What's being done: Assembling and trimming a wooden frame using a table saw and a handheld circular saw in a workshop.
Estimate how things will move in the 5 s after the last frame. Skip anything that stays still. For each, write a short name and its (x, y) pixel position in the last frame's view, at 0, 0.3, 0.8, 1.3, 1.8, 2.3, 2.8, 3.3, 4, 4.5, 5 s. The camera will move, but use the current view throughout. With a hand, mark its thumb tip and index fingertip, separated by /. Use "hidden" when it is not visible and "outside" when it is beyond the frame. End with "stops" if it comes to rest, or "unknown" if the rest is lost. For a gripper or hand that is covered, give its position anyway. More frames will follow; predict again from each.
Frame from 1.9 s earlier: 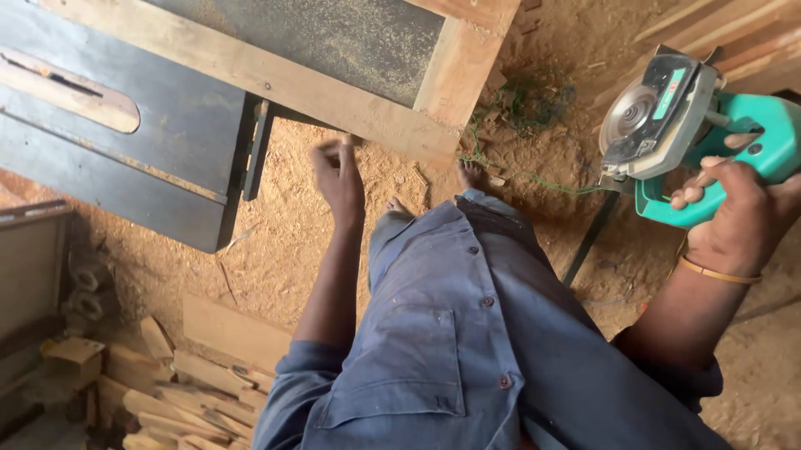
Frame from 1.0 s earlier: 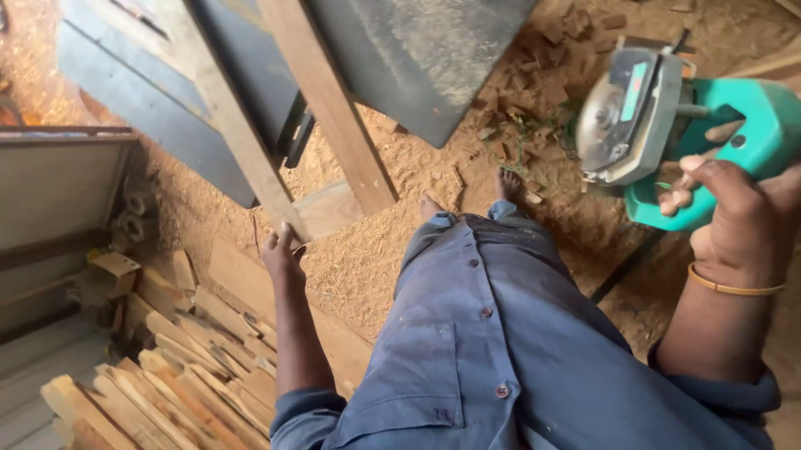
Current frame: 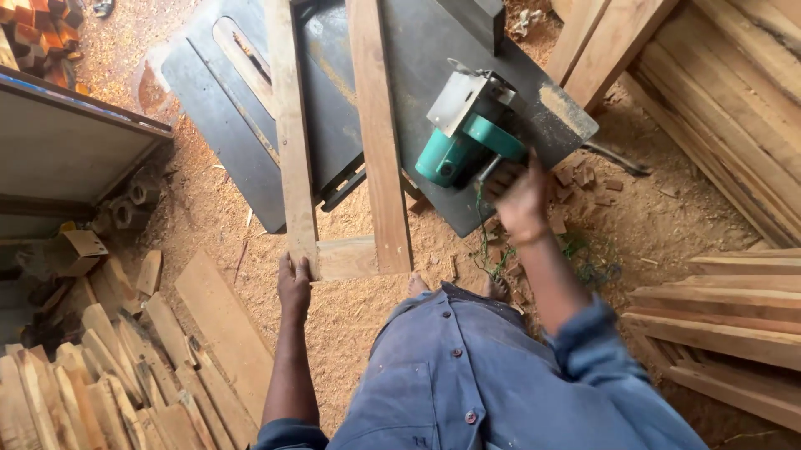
teal handheld circular saw: (469, 129) (468, 139) (468, 139) (468, 139) (468, 139) (468, 139) (468, 139) (468, 139) (468, 139) (468, 139) (483, 114)
pale rectangular wooden frame: (332, 94) (338, 108) (340, 126) (340, 150) (336, 208) (352, 212) (331, 199) (331, 195) (289, 166) (248, 143) (247, 142)
left hand: (302, 258)/(291, 248) (305, 254)/(299, 251) (316, 219)/(322, 229) (333, 270)/(337, 272) (319, 263)/(317, 258) (337, 266)/(337, 263) (318, 233)/(322, 232) (298, 205)/(297, 196) (288, 224)/(293, 210) (265, 218)/(236, 204) (283, 236)/(257, 235)
right hand: (534, 150)/(504, 161) (495, 263)/(493, 271) (410, 275)/(413, 273) (412, 292)/(421, 284) (415, 355)/(434, 347) (425, 364)/(432, 345) (417, 348)/(431, 338) (373, 263)/(393, 251) (358, 259)/(385, 249) (477, 232)/(472, 232) (562, 112)/(540, 104)

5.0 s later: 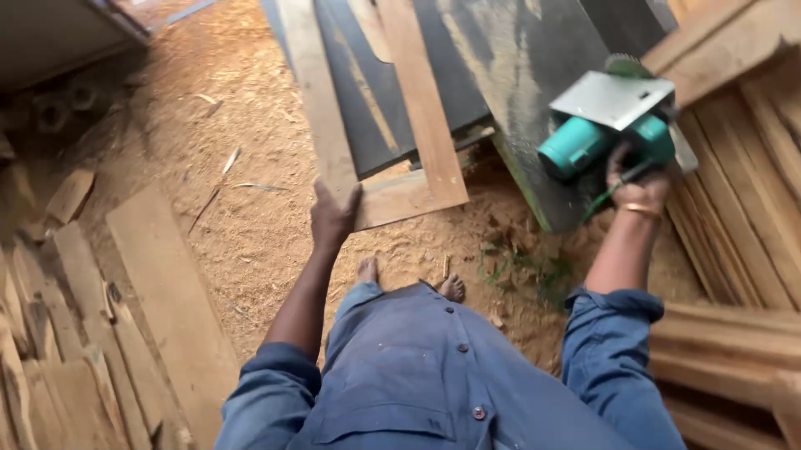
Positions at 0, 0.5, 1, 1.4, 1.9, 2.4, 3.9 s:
teal handheld circular saw: (611, 122) (590, 159) (348, 245) (336, 248) (337, 242) (339, 234) (521, 192)
pale rectangular wooden frame: (363, 72) (367, 108) stops
left hand: (361, 188)/(321, 179) (322, 209)/(313, 203) (296, 359)/(291, 356) (281, 368)/(281, 368) (282, 348)/(281, 348) (277, 355)/(276, 357) (294, 320)/(291, 323)
right hand: (672, 143)/(653, 130) (613, 168)/(617, 163) (361, 247)/(372, 233) (348, 255)/(359, 244) (348, 247)/(355, 233) (350, 237)/(357, 227) (560, 211)/(565, 207)

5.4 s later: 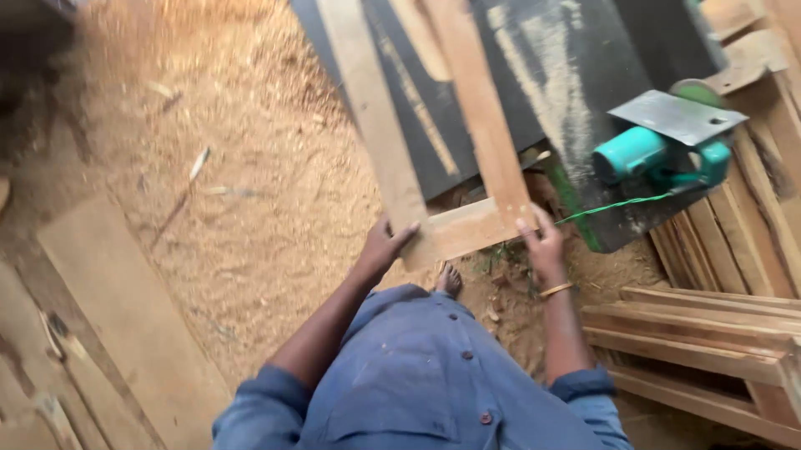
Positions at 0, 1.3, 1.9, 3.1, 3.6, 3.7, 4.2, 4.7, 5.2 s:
teal handheld circular saw: (670, 140) (670, 140) (670, 140) (670, 140) (645, 127) (644, 129) (465, 335) (395, 348) (406, 319)
pale rectangular wooden frame: (422, 106) (496, 84) (533, 178) (443, 108) (430, 121) (430, 119) (436, 146) stops
left hand: (414, 224)/(408, 214) (410, 40)/(384, 18) (473, 206)/(481, 193) (465, 255)/(454, 209) (437, 239)/(442, 203) (446, 241)/(443, 207) (291, 384)/(287, 376) (321, 424)/(317, 416) (308, 400)/(305, 398)
right hand: (516, 221)/(525, 200) (588, 282)/(578, 280) (797, 398)/(776, 346) (682, 194)/(647, 182) (688, 133)/(675, 131) (691, 126)/(686, 123) (528, 304)/(534, 292) (448, 321)/(458, 309) (448, 298)/(454, 283)

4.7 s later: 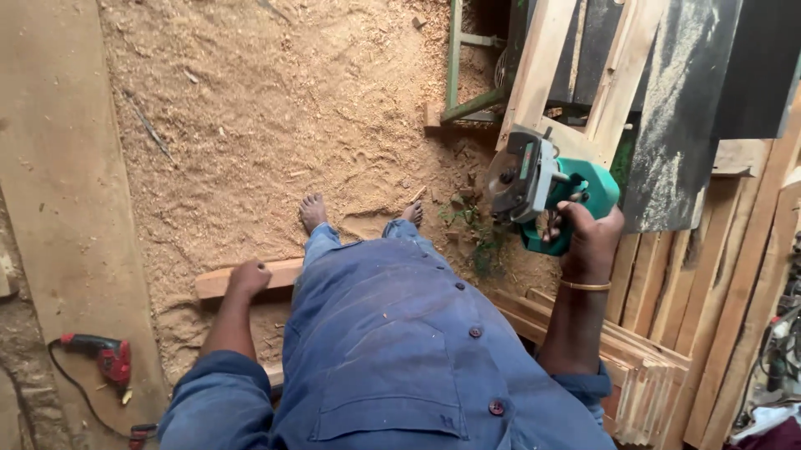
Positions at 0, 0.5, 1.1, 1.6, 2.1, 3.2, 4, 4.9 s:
teal handheld circular saw: (551, 190) (553, 174) (556, 162) (562, 150) (654, 212) (681, 162) stops
pale rectangular wooden frame: (586, 53) (586, 53) (586, 53) (586, 53) (586, 53) outside (619, 35) (552, 288)
left hand: (268, 274)/(263, 266) (271, 244)/(264, 242) (266, 250)/(259, 248) (274, 246)/(265, 243) (273, 242)/(264, 240) (495, 54)/(473, 70) (475, 110)/(467, 122) (500, 268)/(487, 270)
right hand: (566, 202)/(576, 196) (571, 183)/(581, 174) (574, 170)/(583, 165) (574, 158)/(584, 149) (664, 236)/(670, 221) (688, 209)/(668, 201) (560, 211)/(559, 201) (416, 434)/(433, 431)

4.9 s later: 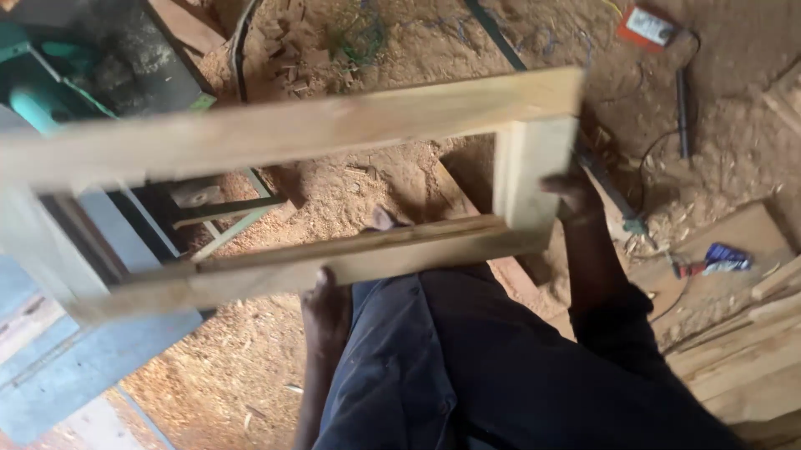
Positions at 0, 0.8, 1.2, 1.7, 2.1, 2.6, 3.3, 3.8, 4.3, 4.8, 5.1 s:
pale rectangular wooden frame: (300, 200) outside outside outside outside hidden hidden hidden hidden hidden hidden
left hand: (323, 272)/(335, 269) outside (342, 10)/(346, 5) (432, 167)/(429, 172) (445, 164)/(440, 171) (430, 198)/(434, 201) unknown
right hand: (548, 187)/(543, 153) outside outside outside outside (355, 16)/(352, 15) (307, 188)/(304, 188) (310, 349)/(304, 342) (280, 305)/(277, 298) outside outside

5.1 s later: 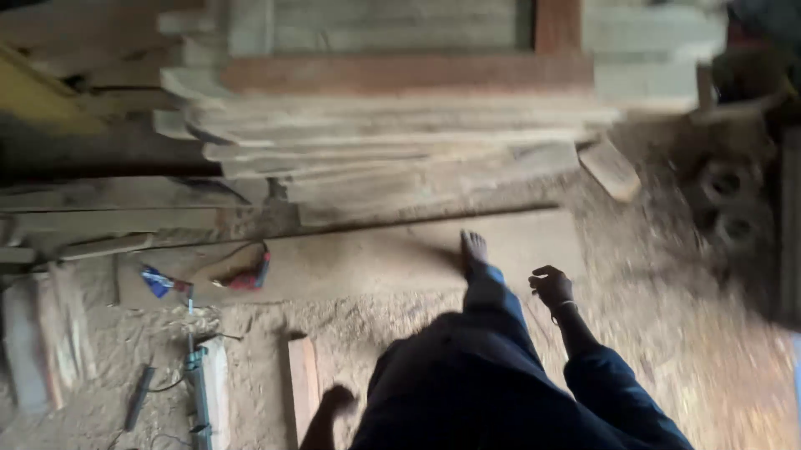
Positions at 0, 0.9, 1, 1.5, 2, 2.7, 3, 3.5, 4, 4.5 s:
wooden frame with reddish rail: (400, 27) (400, 27) (400, 27) (400, 27) (400, 27) (408, 59) (418, 67) (416, 78) (386, 107) (312, 237)
left hand: (366, 394)/(355, 404) (423, 395)/(431, 399) (431, 389)/(440, 393) (422, 340)/(425, 346) (469, 346)/(471, 352) (370, 136)/(350, 87) (384, 92)/(377, 67) (411, 100)/(406, 102) (436, 148)/(422, 110) (352, 260)/(348, 254)
right hand: (533, 283)/(538, 281) (376, 104)/(376, 48) (380, 100)/(385, 42) (383, 103)/(396, 71) (405, 110)/(394, 61) (444, 29)/outside (448, 26)/outside (463, 25)/outside outside unknown

